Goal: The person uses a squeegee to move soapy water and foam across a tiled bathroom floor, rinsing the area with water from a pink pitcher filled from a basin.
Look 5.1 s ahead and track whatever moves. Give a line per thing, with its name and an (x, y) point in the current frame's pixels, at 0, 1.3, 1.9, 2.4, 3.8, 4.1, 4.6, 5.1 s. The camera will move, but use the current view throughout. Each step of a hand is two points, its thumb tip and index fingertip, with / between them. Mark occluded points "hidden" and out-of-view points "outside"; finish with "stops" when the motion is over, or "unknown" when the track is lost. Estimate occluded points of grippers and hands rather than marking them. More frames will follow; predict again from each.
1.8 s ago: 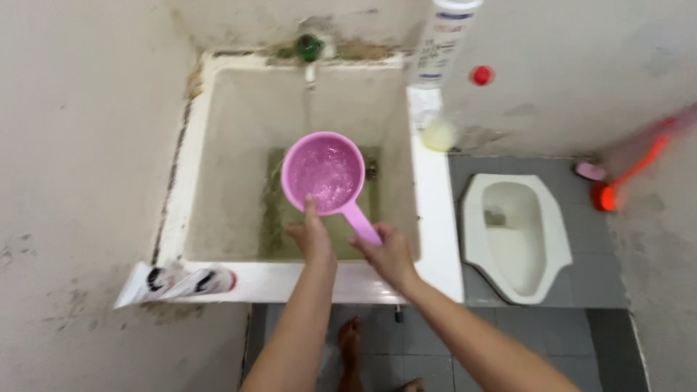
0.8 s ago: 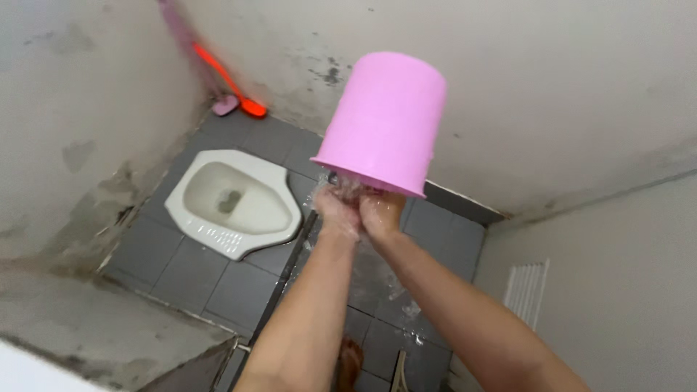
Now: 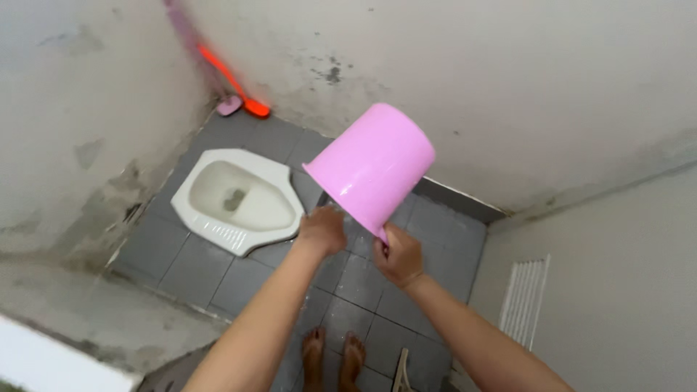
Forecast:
pink plastic pitcher with handle: (370, 169) outside outside hidden hidden hidden hidden hidden
long-handled floor squeegee: (402, 372) (402, 372) (402, 372) (402, 372) outside outside outside outside
pale bathroom door with vent: (599, 289) (599, 289) (599, 289) (599, 289) (599, 289) outside outside outside
left hand: (337, 233)/(339, 215) outside (239, 367)/(229, 340) (419, 370)/(421, 333) outside outside outside (652, 389)/outside
right hand: (380, 238)/(379, 235) outside (287, 343)/(283, 314) outside/(512, 383) outside outside outside outside

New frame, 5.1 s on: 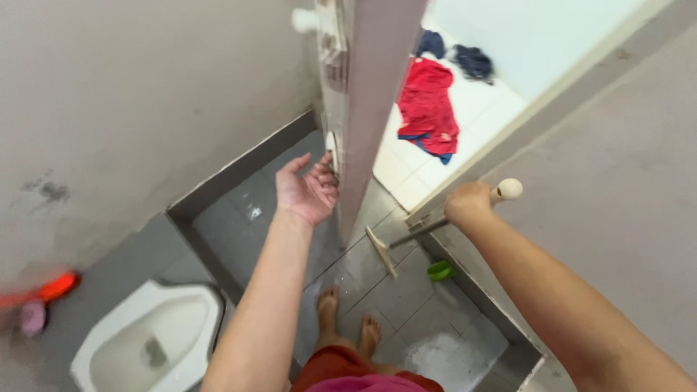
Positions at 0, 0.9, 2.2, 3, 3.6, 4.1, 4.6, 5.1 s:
long-handled floor squeegee: (433, 226) (386, 238) (435, 266) (501, 244) (485, 275) (501, 233) (485, 257) (497, 228)
pale bathroom door with vent: (351, 120) (181, 191) (272, 74) stops
left hand: (308, 158)/(325, 159) (146, 264)/(79, 283) (415, 225)/(394, 195) (465, 212)/(448, 183) (496, 227)/(482, 198) (465, 201)/(447, 174) (487, 216)/(471, 188) (454, 218)/(438, 189)
right hand: (456, 206)/(458, 206) (423, 252)/(431, 249) (441, 303)/(444, 285) (492, 275)/(499, 258) (492, 318)/(496, 295) (497, 249)/(494, 251) (487, 272)/(480, 279) (484, 263)/(484, 256)

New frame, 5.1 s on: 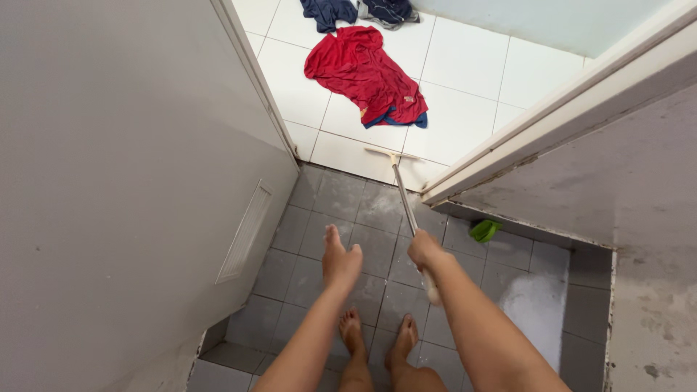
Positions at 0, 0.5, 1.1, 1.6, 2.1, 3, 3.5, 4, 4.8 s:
long-handled floor squeegee: (411, 218) (432, 272) (409, 232) (415, 267) (371, 196) (374, 228) (434, 275) (483, 293) (407, 273)
left hand: (354, 246)/(328, 224) (366, 241)/(341, 220) (334, 248)/(307, 227) (368, 235)/(347, 215) (308, 228)/(285, 215) (319, 249)/(295, 235) (355, 266)/(332, 250) (392, 251)/(376, 233) (346, 266)/(329, 253)
right hand: (417, 256)/(415, 248) (444, 298)/(443, 288) (418, 257)/(418, 250) (426, 293)/(426, 282) (383, 221)/(382, 216) (415, 246)/(399, 236) (473, 308)/(458, 286) (536, 330)/(515, 309) (465, 306)/(438, 286)

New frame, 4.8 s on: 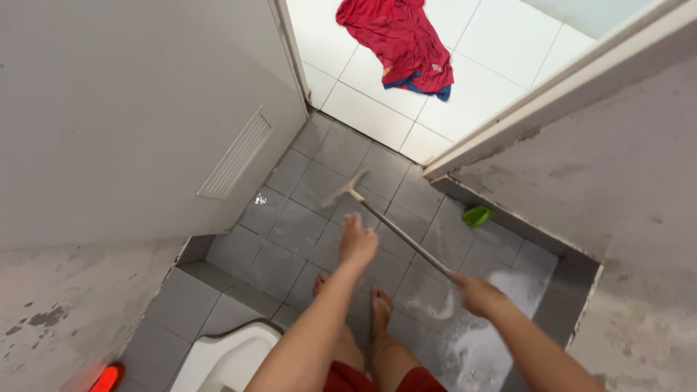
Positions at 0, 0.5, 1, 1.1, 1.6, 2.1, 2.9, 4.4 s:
long-handled floor squeegee: (423, 253) (518, 297) (459, 301) (466, 304) (466, 358) (458, 293) (463, 317) (435, 345)
left hand: (368, 229)/(353, 212) (402, 230)/(389, 210) (378, 241)/(366, 223) (403, 247)/(392, 226) (444, 275)/(436, 253) (444, 274)/(437, 253) (431, 262)/(433, 245) (429, 261)/(429, 245)
right hand: (473, 298)/(450, 273) (576, 328)/(567, 318) (486, 349)/(482, 333) (488, 357)/(486, 342) outside (465, 336)/(464, 321) (460, 364)/(465, 352) outside/(450, 383)

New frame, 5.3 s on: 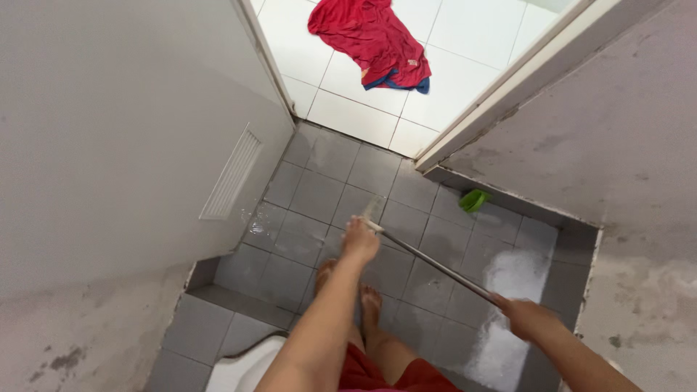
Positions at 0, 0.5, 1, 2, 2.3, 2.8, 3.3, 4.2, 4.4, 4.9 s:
long-handled floor squeegee: (454, 275) (455, 256) (366, 210) (292, 302) (278, 314) (245, 314) outside outside outside outside
left hand: (371, 233)/(361, 217) (335, 222)/(322, 211) (316, 219)/(304, 209) (246, 306)/(236, 303) (234, 364)/(228, 364) outside outside outside outside outside
right hand: (520, 315)/(489, 296) (509, 279)/(500, 270) (400, 237)/(387, 223) (328, 330)/(317, 306) (318, 339)/(312, 326) (279, 327)/(282, 321) (268, 382)/(274, 384) outside outside outside

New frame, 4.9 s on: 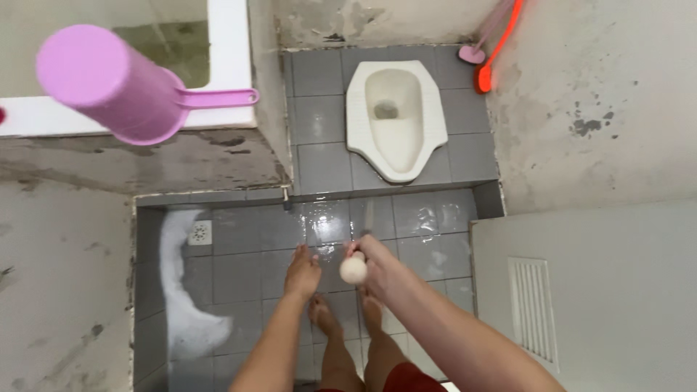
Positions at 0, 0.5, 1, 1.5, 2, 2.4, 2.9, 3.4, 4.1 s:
long-handled floor squeegee: (358, 253) (410, 232) (284, 243) (364, 272) (417, 277) (264, 293) (348, 274) (421, 243) (178, 272)
left hand: (314, 256)/(303, 243) (324, 262)/(312, 251) (288, 290)/(275, 283) (305, 273)/(292, 264) (308, 290)/(299, 281) (243, 320)/(240, 312) (296, 284)/(286, 280) (319, 278)/(309, 270) (203, 326)/(201, 324)
right hand: (346, 246)/(348, 243) (379, 232)/(377, 234) (230, 256)/(224, 261) (353, 286)/(359, 288) (385, 277)/(385, 277) (232, 291)/(225, 302) (331, 275)/(341, 270) (392, 247)/(393, 252) (150, 271)/(143, 281)

